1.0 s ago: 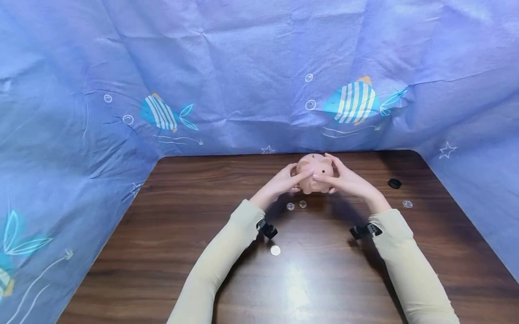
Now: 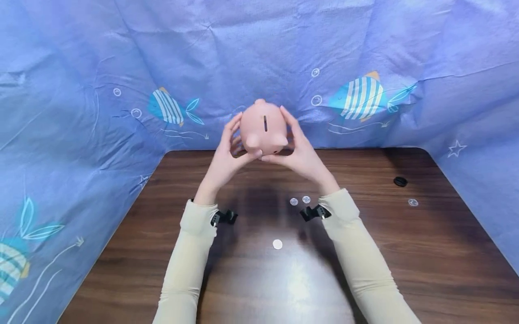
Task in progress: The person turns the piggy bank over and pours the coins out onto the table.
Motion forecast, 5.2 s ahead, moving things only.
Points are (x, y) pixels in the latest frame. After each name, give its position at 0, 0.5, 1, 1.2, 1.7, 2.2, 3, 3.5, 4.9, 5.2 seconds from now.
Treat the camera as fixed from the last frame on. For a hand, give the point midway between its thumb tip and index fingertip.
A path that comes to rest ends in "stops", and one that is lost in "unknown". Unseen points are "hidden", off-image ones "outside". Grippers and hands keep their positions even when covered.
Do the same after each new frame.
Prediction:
pink piggy bank: (264, 128) (266, 145) (263, 134) (267, 153) (268, 168) (256, 143) (262, 161) (255, 151) (259, 167) (263, 182)
left hand: (251, 132) (254, 142) (248, 139) (255, 152) (257, 163) (240, 150) (251, 161) (243, 157) (249, 168) (253, 182)
right hand: (273, 133) (274, 143) (273, 142) (273, 150) (273, 160) (266, 148) (268, 159) (262, 153) (265, 166) (269, 179)

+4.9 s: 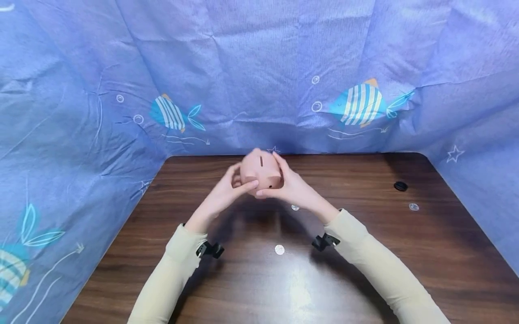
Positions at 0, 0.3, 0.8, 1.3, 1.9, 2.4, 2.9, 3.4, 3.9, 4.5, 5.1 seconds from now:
pink piggy bank: (261, 172) (265, 187) (258, 150) (264, 171) (265, 164) (266, 162) (271, 184) (278, 155) (276, 187) (276, 170) (279, 175)
left hand: (251, 173) (255, 186) (244, 156) (254, 173) (253, 166) (255, 167) (260, 182) (256, 163) (263, 186) (254, 175) (257, 177)
right hand: (267, 171) (271, 184) (265, 157) (271, 171) (271, 166) (274, 167) (277, 179) (287, 163) (282, 183) (286, 175) (288, 178)

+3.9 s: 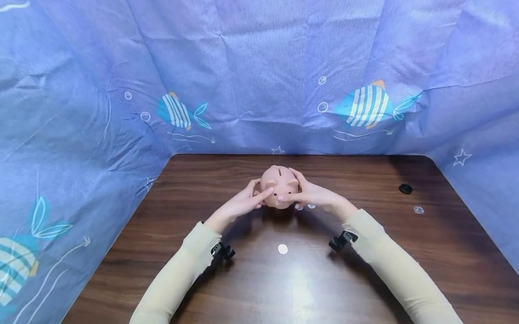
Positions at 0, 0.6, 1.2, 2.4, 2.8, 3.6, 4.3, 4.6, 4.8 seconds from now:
pink piggy bank: (280, 186) (282, 170) (284, 175) (281, 180) (287, 182) (278, 180) (278, 180) (279, 179) (280, 174)
left hand: (267, 185) (260, 174) (262, 176) (270, 177) (263, 182) (266, 175) (266, 177) (267, 181) (267, 174)

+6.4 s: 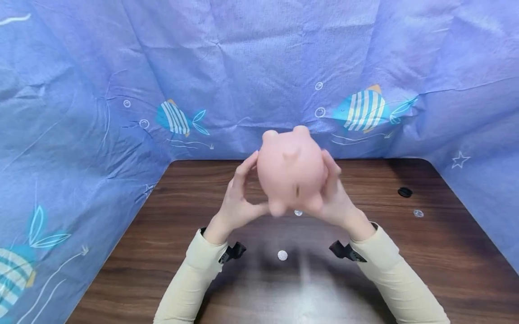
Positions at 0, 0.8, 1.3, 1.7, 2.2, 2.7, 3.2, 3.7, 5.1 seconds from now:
pink piggy bank: (292, 170) (285, 184) (288, 183) (285, 190) (285, 179) (284, 183) (285, 194) (289, 189) (291, 204)
left hand: (271, 176) (272, 186) (271, 186) (275, 192) (273, 181) (270, 188) (273, 193) (267, 192) (279, 203)
right hand: (303, 177) (293, 186) (299, 187) (294, 191) (293, 182) (291, 186) (293, 193) unknown

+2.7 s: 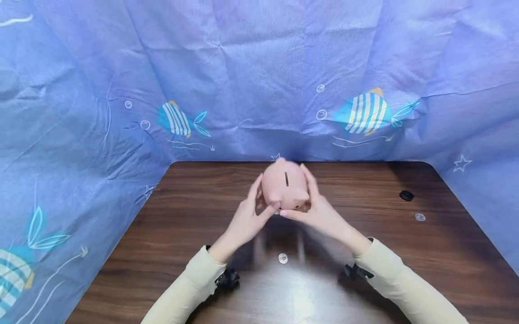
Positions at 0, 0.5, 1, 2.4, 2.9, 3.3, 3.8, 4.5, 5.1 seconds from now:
pink piggy bank: (285, 185) (286, 196) (291, 191) (292, 206) (297, 197) (292, 211) (292, 191) (295, 216) (293, 210)
left hand: (271, 190) (274, 195) (269, 195) (280, 205) (279, 204) (281, 209) (277, 197) (281, 214) (280, 206)

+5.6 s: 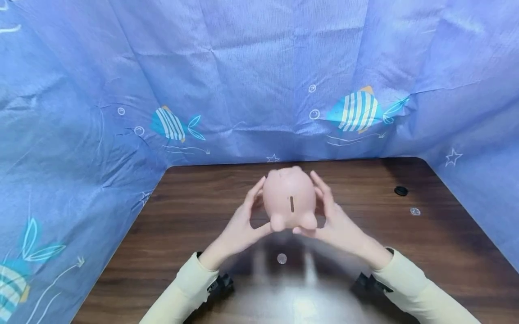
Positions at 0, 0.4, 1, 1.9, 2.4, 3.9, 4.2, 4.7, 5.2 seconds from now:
pink piggy bank: (289, 198) (294, 220) (285, 208) (285, 203) (280, 210) (277, 174) (276, 184) (281, 186) (275, 186)
left hand: (274, 205) (281, 214) (273, 200) (275, 203) (271, 207) (259, 175) (260, 182) (264, 189) (265, 194)
right hand: (304, 204) (303, 212) (294, 207) (295, 201) (291, 201) (292, 174) (292, 181) (294, 191) (287, 188)

